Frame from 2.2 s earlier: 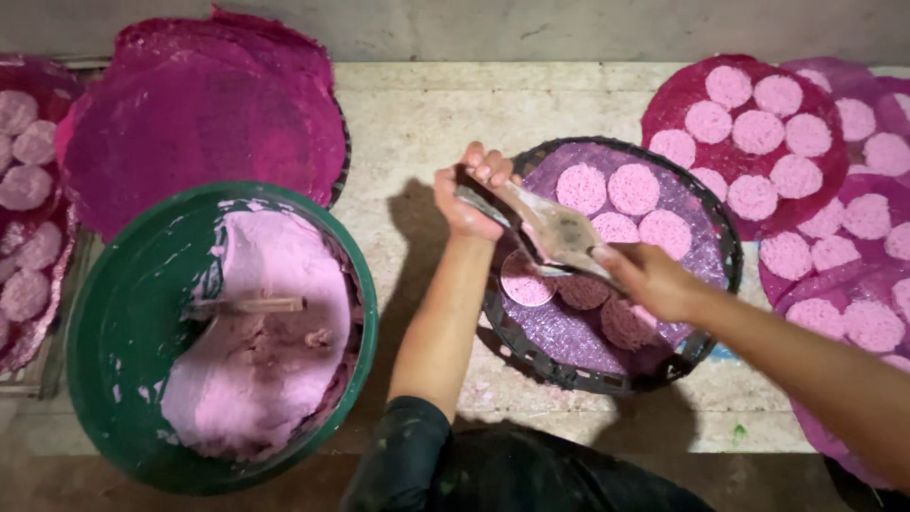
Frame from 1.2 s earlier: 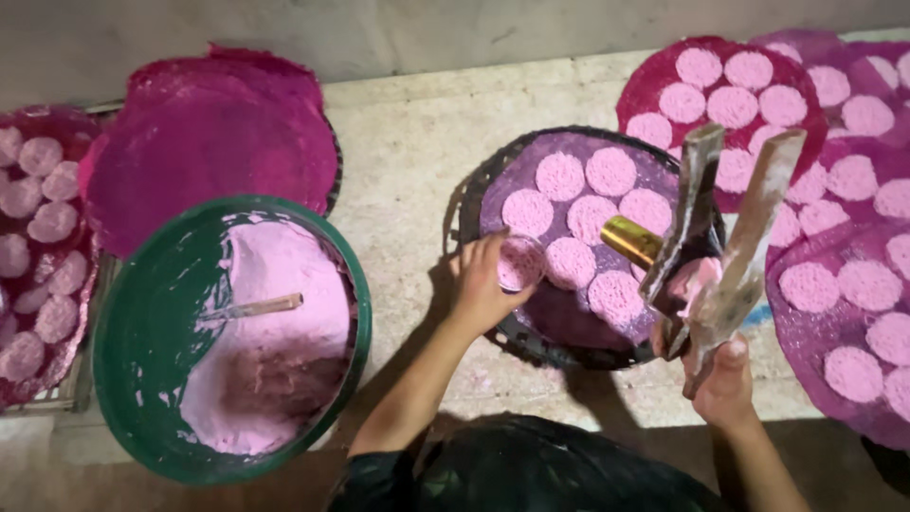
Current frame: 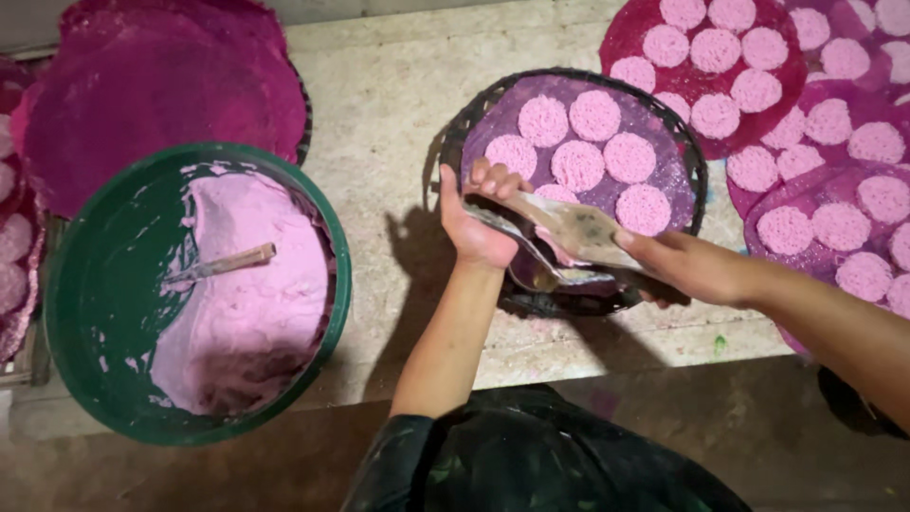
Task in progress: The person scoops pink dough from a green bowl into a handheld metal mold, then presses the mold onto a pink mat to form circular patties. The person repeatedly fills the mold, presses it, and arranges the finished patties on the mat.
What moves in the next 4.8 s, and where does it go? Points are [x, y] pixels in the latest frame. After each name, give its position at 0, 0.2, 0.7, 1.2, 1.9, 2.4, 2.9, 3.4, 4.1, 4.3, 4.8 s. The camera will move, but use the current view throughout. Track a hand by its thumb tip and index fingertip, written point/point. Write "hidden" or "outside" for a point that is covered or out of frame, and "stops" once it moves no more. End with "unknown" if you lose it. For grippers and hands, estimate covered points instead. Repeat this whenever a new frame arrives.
metal dough press: [572, 242] [541, 243] [554, 236] [560, 242] [558, 226] [622, 197] [729, 240] [429, 150] [364, 199] stops
white ring mold: [532, 270] [532, 270] [532, 270] [532, 270] [532, 270] [532, 270] [550, 264] [416, 340] [394, 337] stops
left hand: [440, 167]/[476, 186] [411, 178]/[443, 199] [439, 169]/[462, 192] [446, 176]/[470, 195] [450, 172]/[491, 176] [521, 276]/[495, 220] [557, 299]/[541, 220] [432, 370]/[389, 309] [433, 328]/[439, 301] [465, 224]/[469, 204] [473, 160]/[462, 138]
right hand: [626, 238]/[646, 298] [585, 245]/[600, 275] [595, 239]/[608, 250] [602, 242]/[621, 278] [608, 230]/[614, 252] [670, 234]/[643, 261] [762, 306]/[694, 311] [458, 219]/[460, 210] [519, 176]/[522, 161] [650, 148]/[663, 141] [680, 152]/[684, 141]

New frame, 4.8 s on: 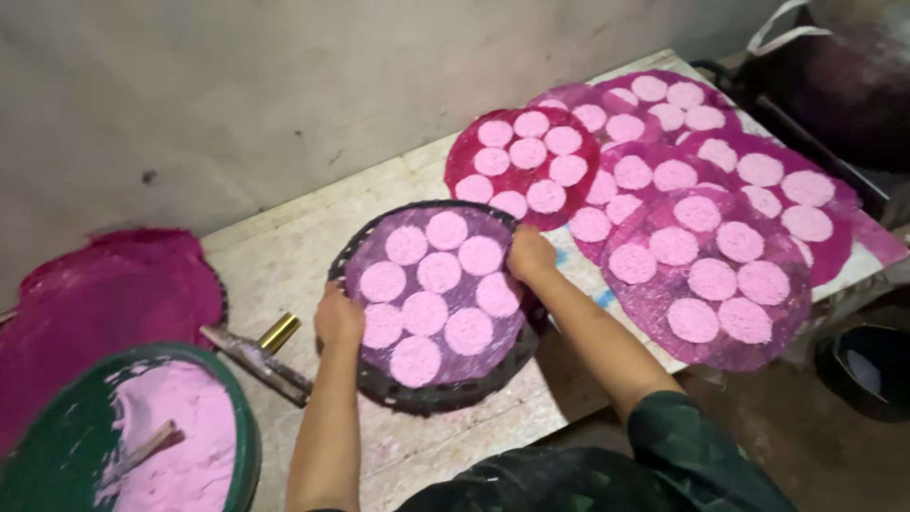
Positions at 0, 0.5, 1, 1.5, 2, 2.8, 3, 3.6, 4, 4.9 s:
purple mat with patties: [434, 294] [442, 290] [589, 256] [694, 278] [783, 243] [647, 238] [634, 240] [619, 251] stops
black woven tray: [437, 307] [437, 307] [437, 307] [437, 307] [437, 307] [437, 307] [437, 307] [452, 302] [455, 304] [464, 289]
green bowl of pink dough: [128, 448] [128, 448] [128, 448] [128, 448] [128, 448] [128, 448] [128, 448] [128, 448] [128, 448] [113, 507]
left hand: [351, 297]/[338, 283] [357, 285]/[350, 283] [496, 241]/[487, 231] [613, 223]/[607, 211] [698, 185]/[691, 175] [566, 204]/[563, 192] [554, 211]/[548, 200] [481, 200]/[470, 182] [339, 395]/[323, 380] outside
right hand: [516, 241]/[518, 231] [516, 245]/[511, 235] [694, 219]/[681, 199] [827, 292]/[829, 276] outside [756, 217]/[749, 203] [738, 222]/[731, 209] [659, 292]/[653, 285] [568, 309]/[587, 278] [182, 338]/[196, 315]

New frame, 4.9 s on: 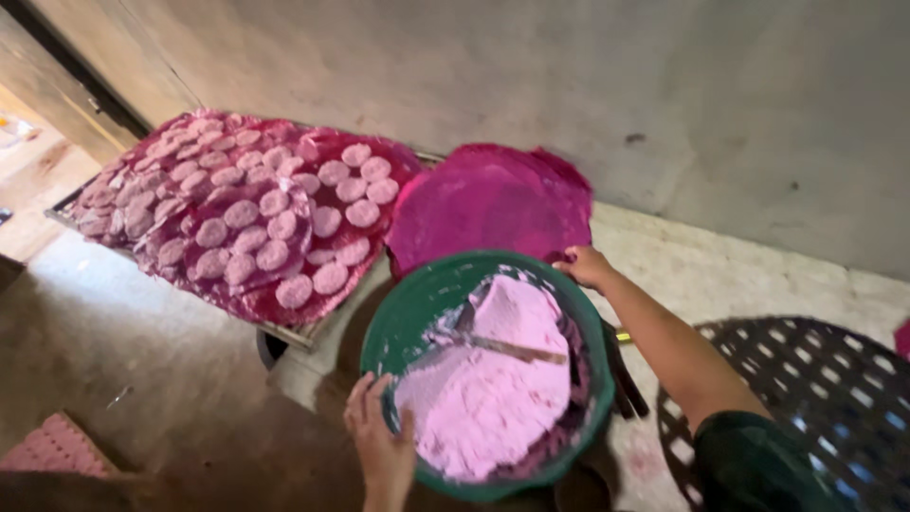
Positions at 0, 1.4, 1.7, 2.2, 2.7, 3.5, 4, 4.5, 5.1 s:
stack of magenta mats: [491, 210] [585, 138] [721, 184] outside [849, 461] [889, 472] [881, 439] outside [900, 493]
red mesh mat: hidden hidden [794, 347] outside outside outside outside outside [888, 487]
green bowl of pink dough: [486, 373] [506, 388] [515, 379] stops
left hand: [410, 408]/[389, 379] [435, 413]/[425, 391] [664, 458]/[661, 420] [776, 394]/[757, 357] [767, 426]/[723, 365] outside/[829, 469] outside outside [754, 420]/[727, 366]
right hand: [551, 267]/[564, 255] [708, 117]/[695, 95] [857, 134]/[887, 112] outside outside outside outside unknown

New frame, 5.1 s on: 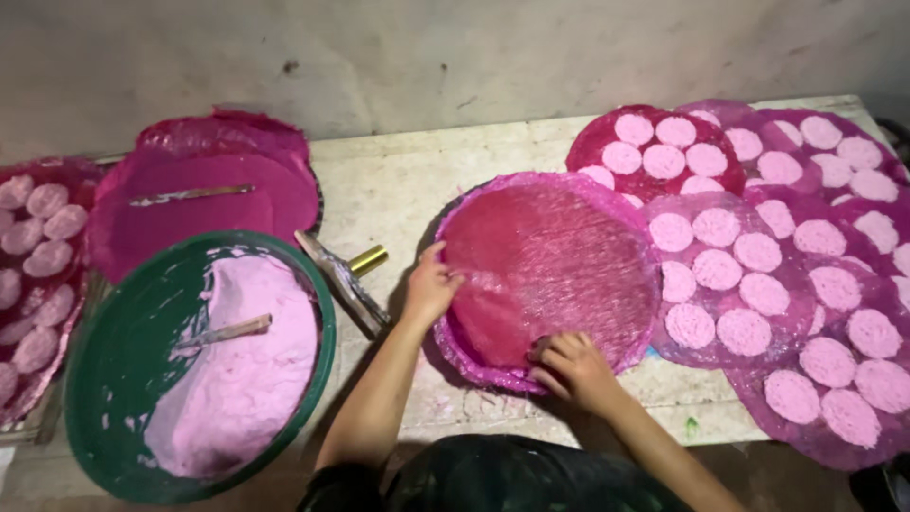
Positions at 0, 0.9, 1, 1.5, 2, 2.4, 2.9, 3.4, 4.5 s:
metal dough press: [346, 282] [346, 282] [346, 282] [346, 282] [346, 282] [328, 284] [541, 191] [555, 502] [4, 467]
white ring mold: [372, 415] [372, 415] [372, 415] [372, 415] [372, 415] [372, 415] [485, 337] [492, 347] [492, 347]
black woven tray: hidden [443, 190] [460, 195] hidden hidden hidden hidden hidden hidden
stack of magenta mats: [547, 277] [459, 180] [467, 185] [524, 291] [511, 288] stops
red mesh mat: [543, 277] [434, 183] [446, 202] [509, 302] [496, 301] stops
green bowl of pink dough: [200, 366] [200, 366] [200, 366] [200, 366] [189, 381] [185, 385] [200, 367] stops
wooden-handled spatula: [226, 333] [226, 333] [226, 333] [226, 333] [226, 333] [226, 333] [226, 333] [226, 333] [197, 328]
left hand: [462, 277]/[439, 245] [348, 246]/[339, 216] [359, 257]/[349, 229] [429, 327]/[421, 308] [359, 430]/[344, 405] [343, 435]/[335, 435] [476, 328]/[458, 304] [547, 476]/[571, 468] [113, 454]/[106, 448]
right hand: [548, 374]/[547, 348] [585, 284]/[591, 265] [576, 293]/[579, 273] [620, 322]/[624, 300] [445, 330]/[437, 299] [349, 310]/[344, 265] [578, 261]/[563, 235] [643, 506]/[618, 422] [222, 343]/[205, 317]

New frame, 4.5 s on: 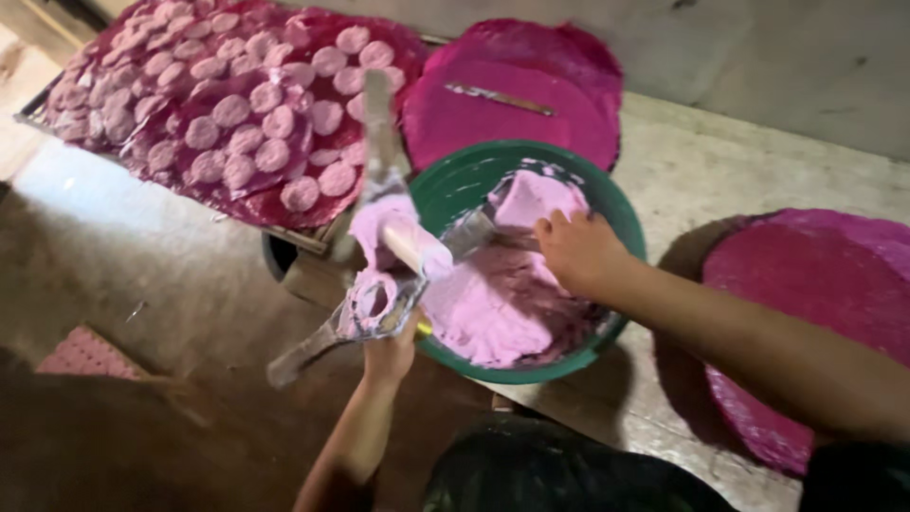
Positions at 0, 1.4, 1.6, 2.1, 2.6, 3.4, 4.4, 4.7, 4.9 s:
metal dough press: [377, 284] [426, 256] [444, 262] [426, 263] [435, 268] [459, 274] [404, 204] [435, 209] [423, 200]
wooden-handled spatula: [509, 238] [572, 268] [566, 257] [561, 281] [545, 275] [521, 279] [496, 308] [510, 276] [494, 302]
left hand: [425, 312]/[421, 304] [445, 261]/[419, 216] [460, 273]/[444, 222] [444, 275]/[443, 250] [449, 280]/[439, 232] [449, 259]/[470, 243] [424, 211]/[398, 171] [445, 226]/[430, 177] [431, 206]/[408, 162]
right hand: [546, 266]/[545, 236] [569, 281]/[545, 262] [577, 267]/[550, 244] [595, 305]/[566, 278] [589, 308]/[571, 285] [513, 291]/[501, 270] [504, 319]/[495, 286] [514, 293]/[512, 259] [502, 320]/[497, 287]

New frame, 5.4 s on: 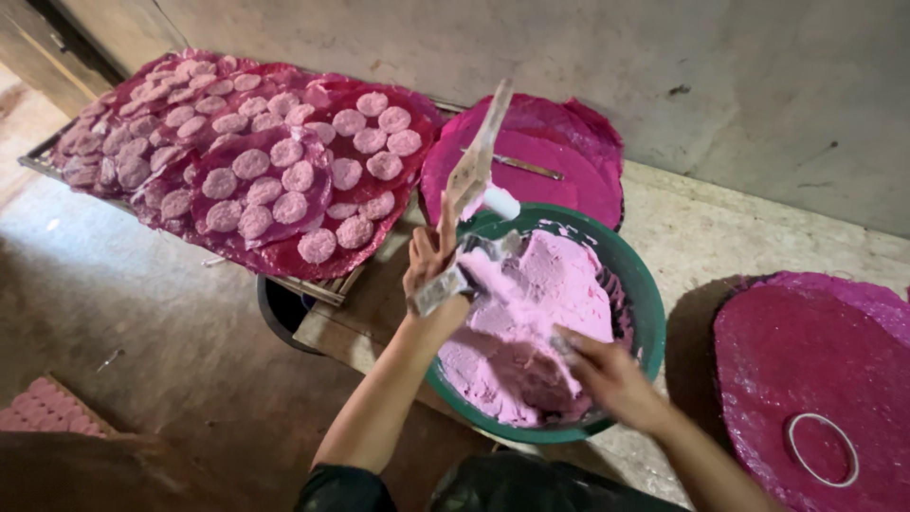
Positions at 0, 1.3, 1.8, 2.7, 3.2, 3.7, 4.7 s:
metal dough press: [473, 249] [514, 278] [450, 247] [899, 458] outside outside outside
wooden-handled spatula: [562, 346] hidden [563, 305] [482, 329] stops
left hand: [482, 260]/[441, 194] [538, 318]/[537, 295] [479, 278]/[449, 227] [876, 496]/[870, 451] outside [885, 342]/outside [805, 304]/[827, 311]
right hand: [569, 350]/[555, 320] [570, 298]/[569, 269] [561, 320]/[551, 295] outside outside outside outside

